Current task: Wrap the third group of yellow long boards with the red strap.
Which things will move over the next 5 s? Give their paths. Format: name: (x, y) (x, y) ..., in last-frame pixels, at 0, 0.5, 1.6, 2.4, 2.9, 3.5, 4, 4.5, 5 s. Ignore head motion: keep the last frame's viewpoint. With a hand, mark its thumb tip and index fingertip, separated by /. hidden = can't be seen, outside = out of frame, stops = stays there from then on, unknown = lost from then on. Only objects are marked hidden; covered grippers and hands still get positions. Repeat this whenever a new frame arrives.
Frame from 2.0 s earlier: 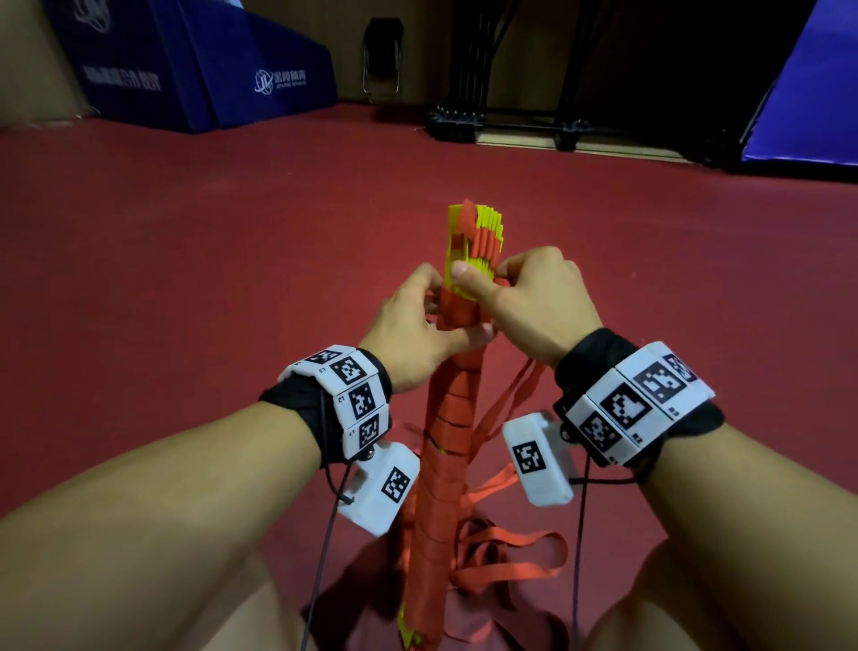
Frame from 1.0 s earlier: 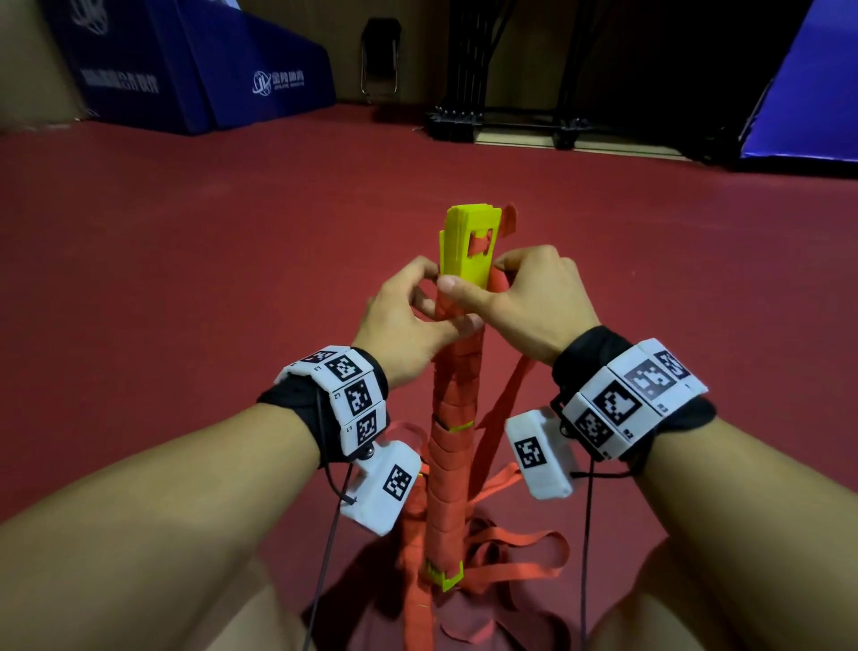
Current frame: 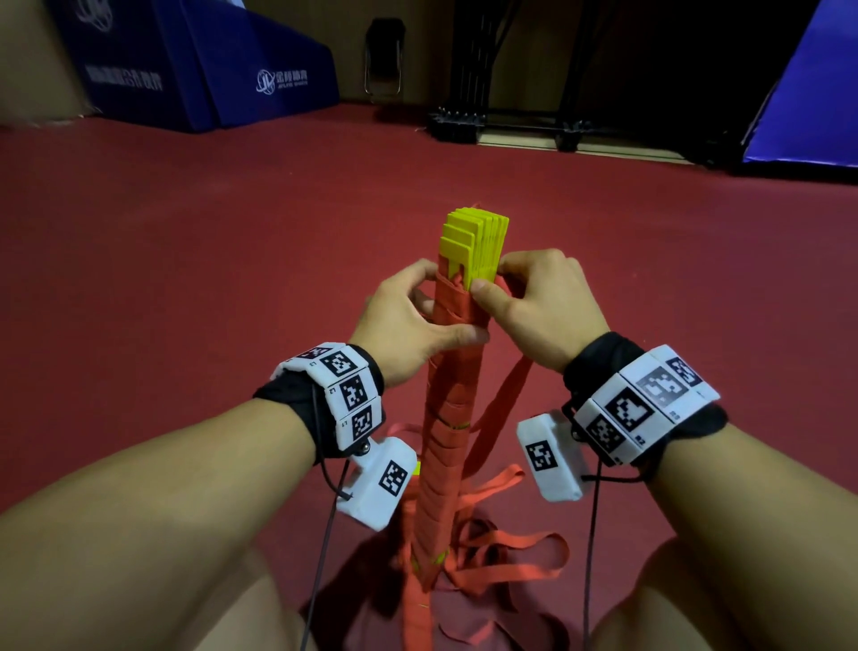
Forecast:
bundle of yellow long boards: (450, 400) (450, 403) (446, 428) (445, 423) (448, 419) (437, 424) (445, 409) (444, 424) (427, 417)
left hand: (489, 332)/(465, 286) (492, 311)/(487, 287) (486, 338)/(462, 336) (468, 334)/(466, 306) (490, 339)/(477, 317) (476, 325)/(465, 304) (484, 326)/(477, 299) (469, 323)/(474, 304) (492, 311)/(480, 292)
right hand: (473, 278)/(500, 309) (462, 272)/(481, 280) (440, 300)/(481, 298) (473, 299)/(498, 310) (449, 289)/(490, 313) (445, 292)/(493, 315) (453, 288)/(471, 298) (463, 280)/(472, 297) (458, 274)/(476, 288)

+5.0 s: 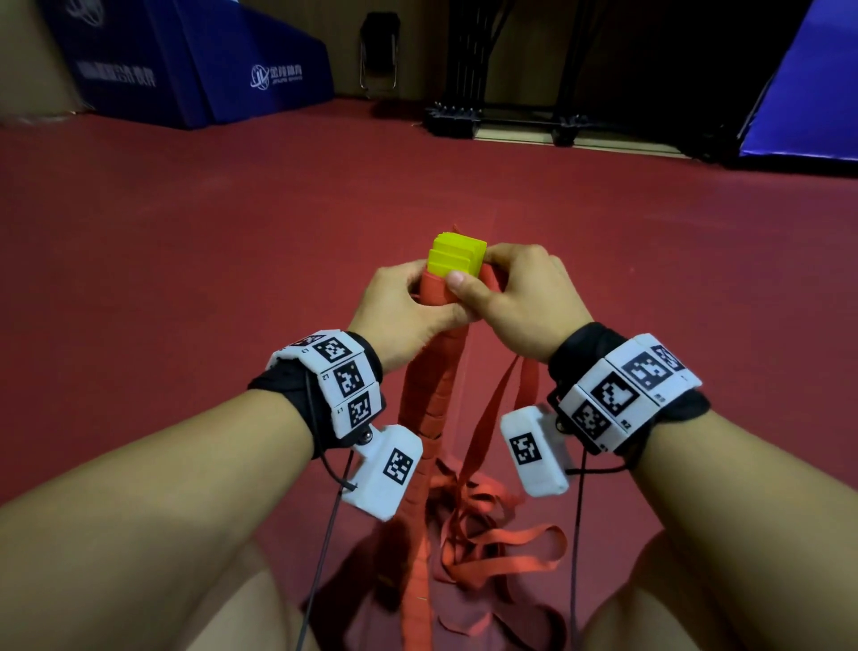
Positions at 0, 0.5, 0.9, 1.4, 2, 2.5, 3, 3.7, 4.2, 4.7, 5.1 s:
bundle of yellow long boards: (424, 409) (445, 416) (447, 414) (437, 399) (438, 410) (438, 421) (462, 410) (431, 408) (445, 418) (431, 408) (448, 415)
left hand: (487, 303)/(475, 284) (478, 307)/(467, 290) (474, 321)/(463, 298) (473, 320)/(444, 287) (477, 320)/(465, 289) (468, 308)/(453, 282) (472, 312)/(467, 280) (471, 305)/(447, 265) (470, 321)/(459, 283) (463, 314)/(452, 272) (470, 320)/(460, 275)
right hand: (453, 266)/(472, 281) (465, 265)/(493, 290) (423, 281)/(469, 294) (448, 269)/(463, 262) (428, 282)/(458, 275) (459, 259)/(476, 258) (439, 271)/(469, 258) (431, 266)/(470, 286) (462, 253)/(472, 258) (430, 262)/(466, 261) (446, 255)/(473, 259)

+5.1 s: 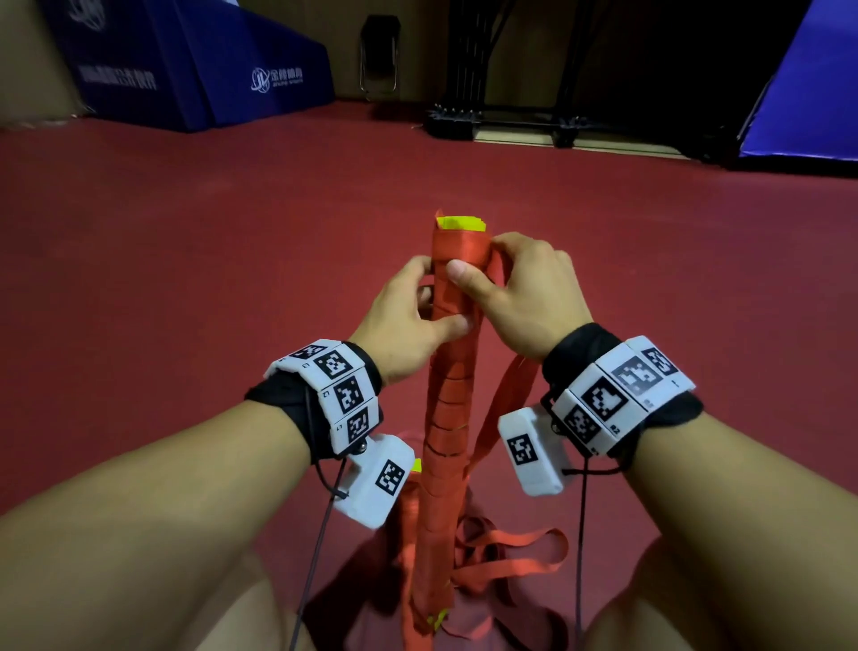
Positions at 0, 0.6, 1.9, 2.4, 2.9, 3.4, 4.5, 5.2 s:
bundle of yellow long boards: (448, 419) (436, 404) (438, 399) (442, 401) (450, 402) (455, 390) (434, 411) (444, 399)
left hand: (469, 324)/(459, 278) (456, 316)/(450, 272) (451, 311)/(444, 283) (470, 318)/(440, 287) (467, 314)/(454, 279) (473, 319)/(461, 285) (479, 323)/(453, 284) (470, 326)/(458, 284)
right hand: (446, 258)/(473, 262) (443, 259)/(493, 302) (446, 271)/(483, 299) (417, 274)/(470, 299) (450, 259)/(477, 290) (432, 284)/(485, 230) (448, 265)/(485, 308) (438, 263)/(480, 293)

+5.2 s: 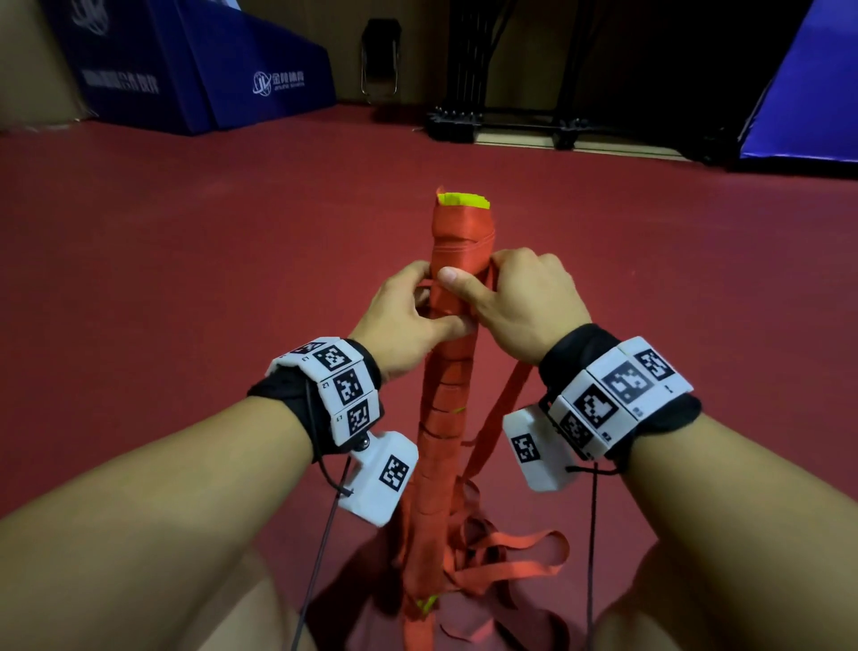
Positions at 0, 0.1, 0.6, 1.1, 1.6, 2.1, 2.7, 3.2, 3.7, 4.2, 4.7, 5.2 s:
bundle of yellow long boards: (444, 400) (440, 405) (457, 389) (433, 390) (435, 396) (432, 395) (445, 382) (439, 379) (446, 376) (437, 375) (455, 382) (454, 386)
red strap: (496, 540) (492, 539) (493, 540) (490, 538) (488, 540) (480, 527) (487, 509) (488, 513) (489, 513) (488, 517) (498, 511) (498, 509)
left hand: (470, 327)/(458, 286) (467, 320)/(461, 286) (472, 324)/(463, 280) (470, 327)/(463, 286) (473, 328)/(451, 289) (480, 318)/(453, 285) (455, 339)/(460, 293) (459, 324)/(462, 284) (468, 322)/(463, 294) (471, 327)/(465, 288) stops
right hand: (438, 265)/(480, 295) (437, 262)/(484, 291) (413, 281)/(464, 287) (435, 273)/(475, 306) (440, 268)/(481, 292) (447, 275)/(481, 306) (446, 285)/(489, 318) (431, 293)/(461, 300) (442, 288)/(475, 317) (431, 296)/(456, 300) (459, 282)/(474, 293) (442, 282)/(474, 300)

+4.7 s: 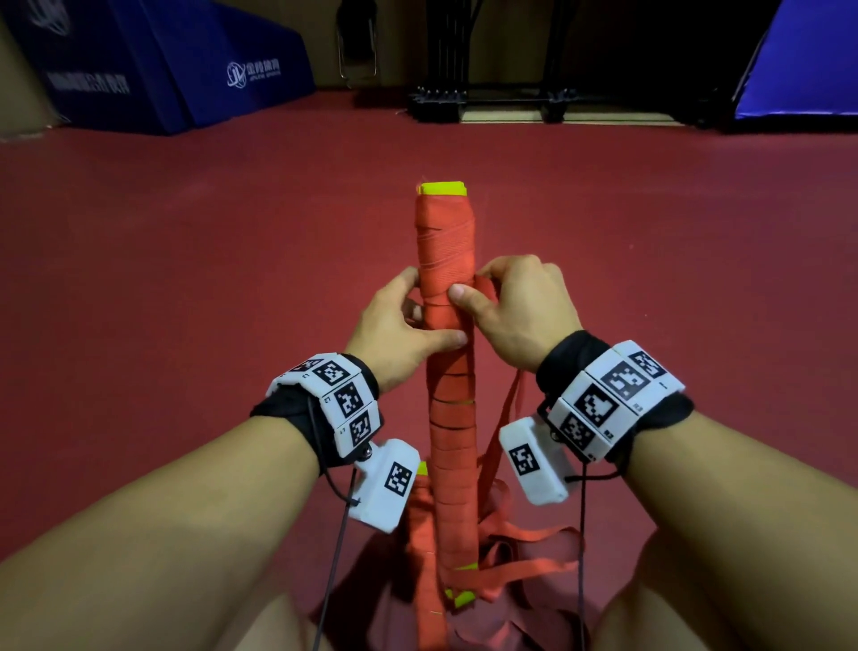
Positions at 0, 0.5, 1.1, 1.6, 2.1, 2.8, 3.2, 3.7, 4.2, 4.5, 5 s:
bundle of yellow long boards: (452, 392) (451, 398) (453, 398) (447, 397) (445, 398) (441, 383) (447, 364) (450, 368) (432, 350) (430, 352) (437, 368)
left hand: (472, 339)/(453, 288) (472, 333)/(453, 282) (458, 330)/(457, 294) (472, 317)/(463, 287) (469, 326)/(470, 294) (457, 321)/(452, 295) (468, 327)/(468, 279) (461, 329)/(460, 300) (456, 319)/(445, 288) (454, 314)/(445, 282) (470, 320)/(454, 278)
right hand: (448, 283)/(467, 292) (429, 286)/(466, 301) (447, 278)/(463, 264) (444, 271)/(478, 302) (444, 273)/(469, 300) (410, 291)/(471, 314) (426, 284)/(456, 293) (437, 288)/(480, 323) (468, 286)/(468, 337) (471, 285)/(474, 319) (419, 303)/(449, 305)

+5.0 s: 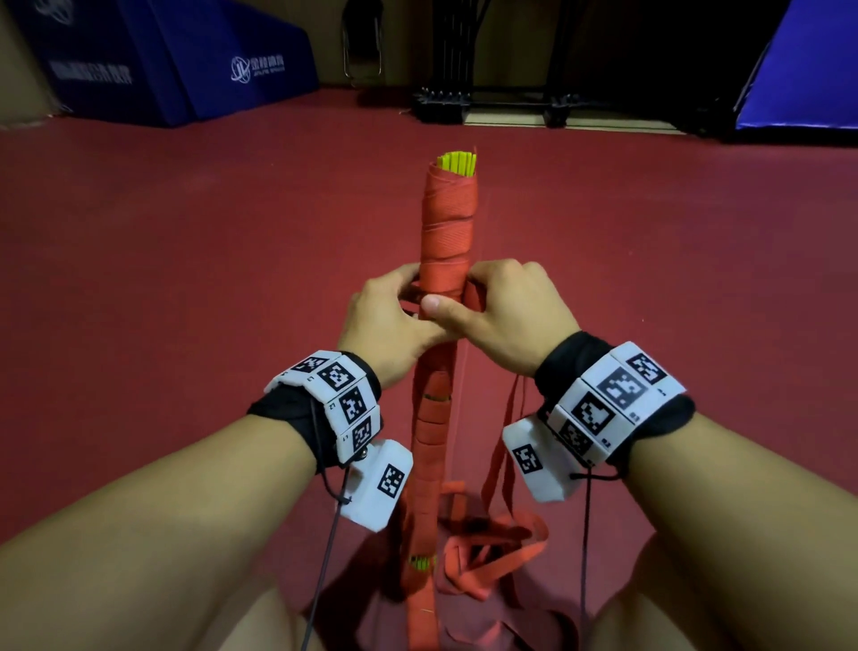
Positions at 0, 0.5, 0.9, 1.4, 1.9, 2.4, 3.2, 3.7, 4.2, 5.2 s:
left hand: (469, 318)/(455, 276) (463, 319)/(459, 264) (469, 330)/(455, 290) (457, 317)/(435, 278) (465, 327)/(458, 284) (467, 315)/(451, 281) (451, 329)/(438, 283) (459, 336)/(435, 291) (471, 332)/(461, 293) (474, 335)/(454, 286)
right hand: (419, 299)/(449, 302) (442, 272)/(469, 296) (434, 286)/(458, 305) (427, 291)/(462, 306) (437, 279)/(457, 293) (439, 270)/(478, 307) (451, 279)/(461, 291) (413, 297)/(461, 309) (432, 277)/(463, 308) (443, 276)/(466, 280)

